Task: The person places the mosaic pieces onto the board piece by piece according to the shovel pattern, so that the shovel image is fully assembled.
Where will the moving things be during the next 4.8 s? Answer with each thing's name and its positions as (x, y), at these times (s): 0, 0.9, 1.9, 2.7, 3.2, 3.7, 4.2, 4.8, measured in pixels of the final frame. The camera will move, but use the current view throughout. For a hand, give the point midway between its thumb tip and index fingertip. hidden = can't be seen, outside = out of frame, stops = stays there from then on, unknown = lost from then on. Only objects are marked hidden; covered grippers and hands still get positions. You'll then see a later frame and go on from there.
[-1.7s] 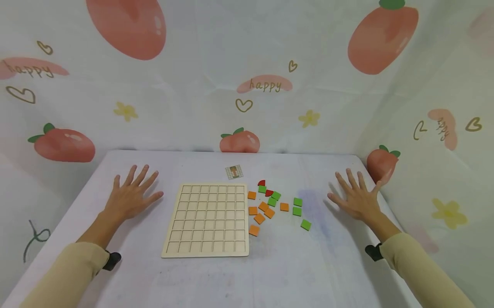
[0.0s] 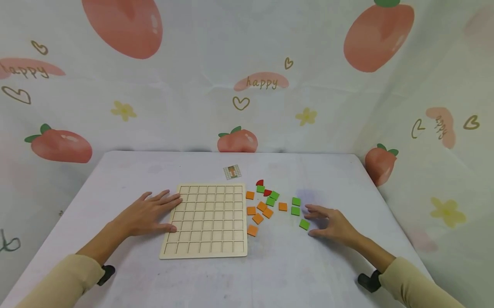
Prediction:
green square tile: (304, 224) (299, 223) (240, 232) (219, 244) (217, 246) stops
right hand: (306, 222) (299, 222) (237, 231) (214, 244) (212, 246) (211, 245) (223, 236) (272, 201)

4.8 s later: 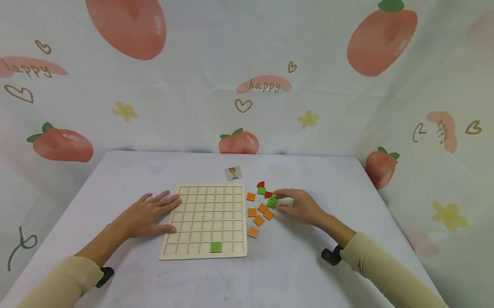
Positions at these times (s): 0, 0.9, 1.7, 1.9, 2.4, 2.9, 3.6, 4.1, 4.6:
green square tile: (297, 203) (297, 203) (294, 202) (290, 200) (269, 204) (239, 217) (213, 242) (207, 248) (205, 247)
right hand: (273, 203) (303, 204) (295, 201) (292, 198) (270, 203) (239, 217) (212, 241) (204, 248) (202, 248)

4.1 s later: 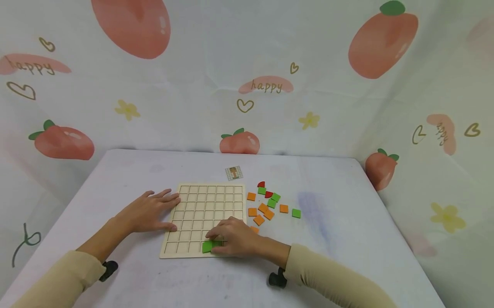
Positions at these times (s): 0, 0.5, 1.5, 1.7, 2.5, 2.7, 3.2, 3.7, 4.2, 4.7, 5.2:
green square tile: (296, 213) (296, 213) (296, 213) (296, 213) (297, 210) (292, 209) (267, 208) (235, 218) (210, 232) (198, 243) (193, 246)
right hand: (205, 247) (202, 247) (265, 212) (283, 211) (295, 211) (292, 209) (265, 209) (230, 219) (205, 233) (191, 245) (187, 249)

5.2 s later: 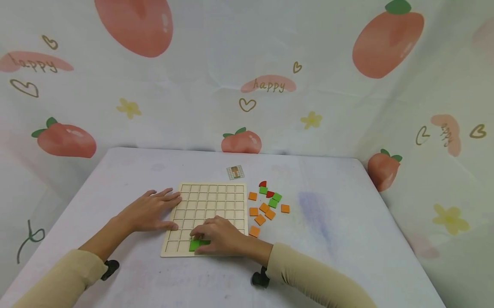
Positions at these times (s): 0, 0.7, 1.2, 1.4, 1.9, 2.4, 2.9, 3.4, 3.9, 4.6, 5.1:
orange square tile: (286, 209) (286, 209) (286, 209) (286, 209) (286, 209) (285, 208) (282, 202) (256, 208) (229, 219) (211, 233) (208, 234)
right hand: (188, 247) (188, 247) (224, 227) (245, 218) (277, 209) (285, 208) (282, 200) (255, 208) (228, 218) (208, 233) (204, 235)

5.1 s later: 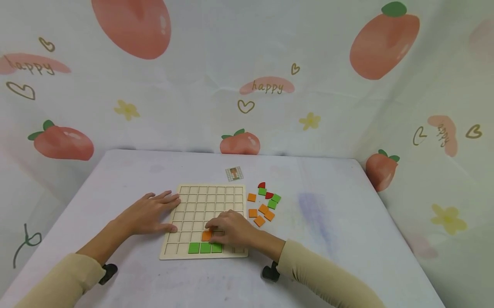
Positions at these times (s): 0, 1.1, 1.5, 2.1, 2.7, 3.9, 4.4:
orange square tile: (269, 216) (269, 216) (269, 216) (270, 216) (268, 216) (222, 220) (213, 225)
right hand: (203, 237) (244, 225) (262, 221) (268, 218) (265, 219) (218, 221) (208, 227)

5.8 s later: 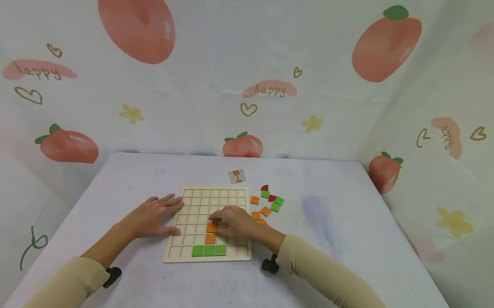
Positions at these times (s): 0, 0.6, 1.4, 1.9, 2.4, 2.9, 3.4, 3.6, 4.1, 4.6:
orange square tile: (266, 211) (266, 211) (266, 211) (264, 211) (258, 208) (235, 208) (220, 211) (216, 216) (212, 218) (212, 218)
right hand: (208, 228) (226, 222) (262, 212) (262, 212) (256, 208) (233, 208) (216, 213) (211, 216) stops

